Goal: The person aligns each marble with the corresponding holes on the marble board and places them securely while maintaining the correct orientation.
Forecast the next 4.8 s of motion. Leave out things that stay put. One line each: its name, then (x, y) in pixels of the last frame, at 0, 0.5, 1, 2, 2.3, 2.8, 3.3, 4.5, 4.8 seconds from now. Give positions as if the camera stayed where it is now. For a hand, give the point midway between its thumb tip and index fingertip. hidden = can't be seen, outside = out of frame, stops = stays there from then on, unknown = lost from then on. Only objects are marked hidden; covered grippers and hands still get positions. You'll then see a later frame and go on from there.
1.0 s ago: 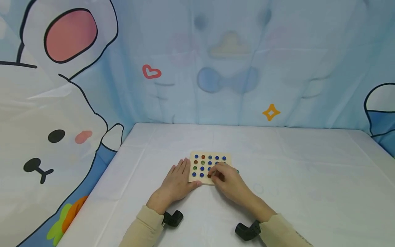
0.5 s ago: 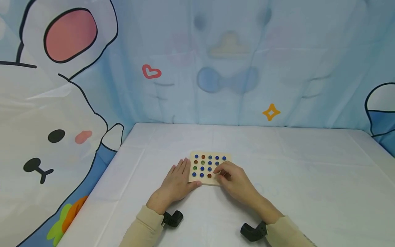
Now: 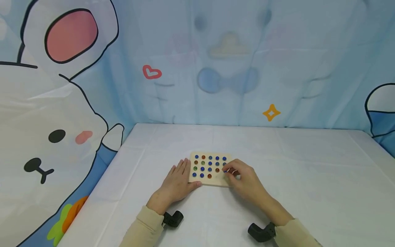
green glass marble: (237, 172) (237, 172) (237, 172) (237, 172) (237, 172) (235, 171) (228, 171) (217, 176) (217, 177)
right hand: (235, 171) (241, 168) (245, 168) (247, 170) (247, 170) (244, 168) (238, 170) (227, 176) (227, 175)

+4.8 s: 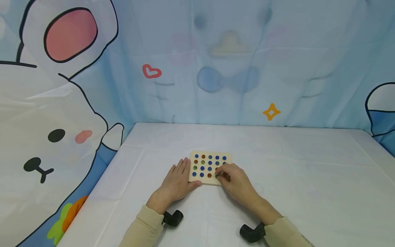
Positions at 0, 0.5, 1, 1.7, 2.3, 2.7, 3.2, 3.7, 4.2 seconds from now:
green glass marble: hidden hidden hidden (235, 175) (234, 175) (234, 175) (230, 175) (225, 177) (225, 176)
right hand: (227, 175) (231, 173) (242, 169) (245, 173) (244, 174) (244, 173) (239, 174) (235, 175) (234, 175)

